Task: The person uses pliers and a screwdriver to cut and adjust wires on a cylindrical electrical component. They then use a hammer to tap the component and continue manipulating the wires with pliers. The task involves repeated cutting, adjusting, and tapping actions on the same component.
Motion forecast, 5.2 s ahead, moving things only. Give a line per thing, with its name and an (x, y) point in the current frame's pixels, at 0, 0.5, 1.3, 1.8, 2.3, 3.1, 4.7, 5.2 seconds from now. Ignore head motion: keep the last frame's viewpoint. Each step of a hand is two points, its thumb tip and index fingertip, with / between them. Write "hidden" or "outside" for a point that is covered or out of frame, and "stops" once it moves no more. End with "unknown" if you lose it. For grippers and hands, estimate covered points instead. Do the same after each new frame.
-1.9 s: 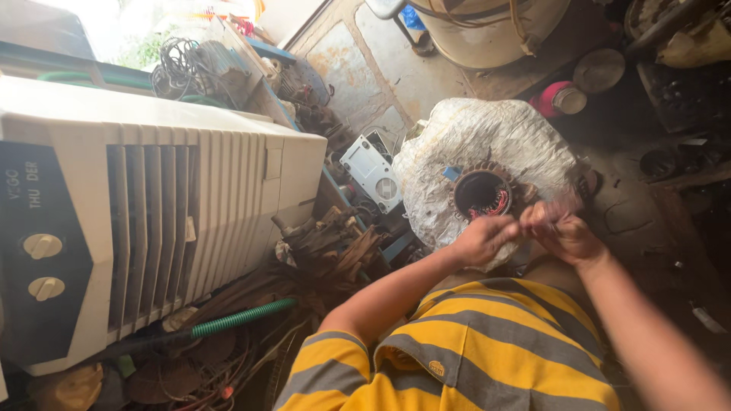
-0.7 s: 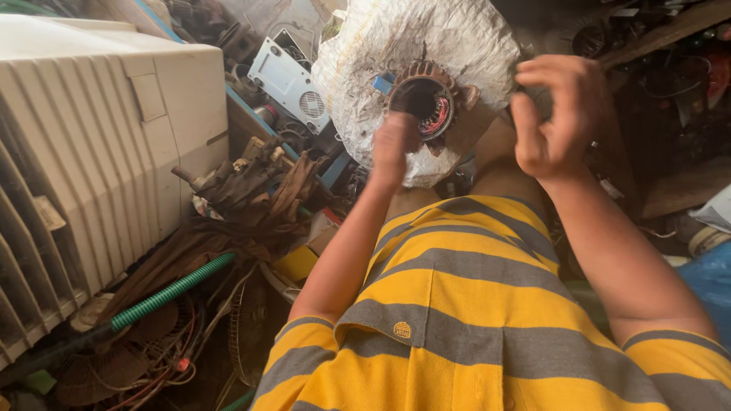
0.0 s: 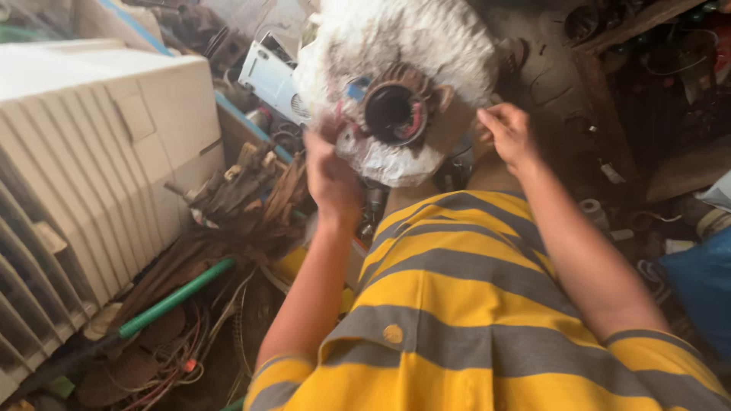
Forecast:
ribbed electric motor housing with blue terminal box: (395, 110) (396, 105) (363, 150) (364, 148) (360, 150) (403, 149) hidden (393, 130)
bundle of reddish copper wire: (331, 114) (327, 91) hidden hidden hidden hidden hidden hidden
left hand: (322, 124)/(341, 105) (405, 60)/(406, 78) (335, 151)/(353, 146) (339, 149)/(353, 148) (339, 151)/(352, 152) (389, 155)/(393, 147) (390, 155)/(383, 145) (396, 141)/(390, 134)
right hand: (476, 104)/(475, 113) (424, 84)/(415, 98) (425, 143)/(435, 137) (393, 118)/(402, 93) (372, 121)/(383, 111) (454, 144)/(460, 143) unknown

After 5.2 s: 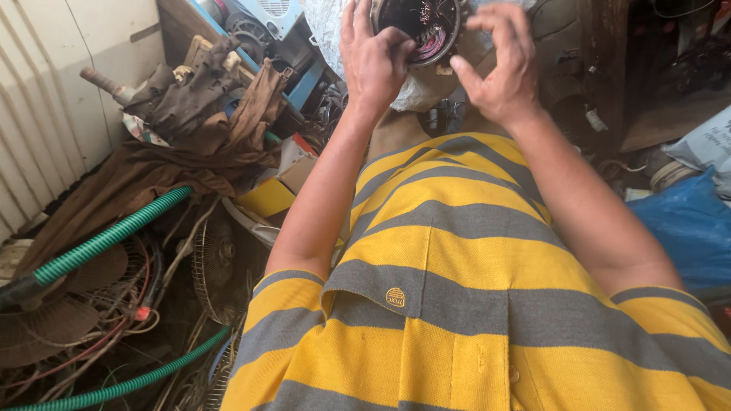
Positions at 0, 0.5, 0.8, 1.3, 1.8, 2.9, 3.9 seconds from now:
ribbed electric motor housing with blue terminal box: (416, 25) (423, 17) (423, 17) (418, 0) (434, 5) (423, 18) (422, 6)
pliers with red and cream handles: hidden hidden hidden hidden hidden (475, 14) (475, 83)
left hand: (409, 46)/(403, 35) (424, 94)/(421, 94) (445, 78)/(437, 67) (420, 50)/(386, 19) (442, 42)/(410, 2) (415, 43)/(436, 4) (434, 52)/(424, 1)
right hand: (460, 62)/(478, 32) (430, 95)/(436, 84) (539, 94)/(541, 97) unknown

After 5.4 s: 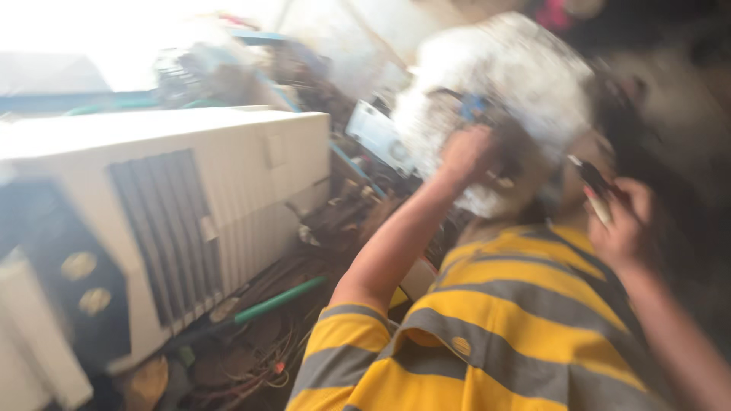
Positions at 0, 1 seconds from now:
pliers with red and cream handles: (594, 186) outside
left hand: (492, 154)/(487, 151) (620, 111)/(628, 118)
right hand: (594, 205)/(588, 195) (675, 252)/(698, 246)

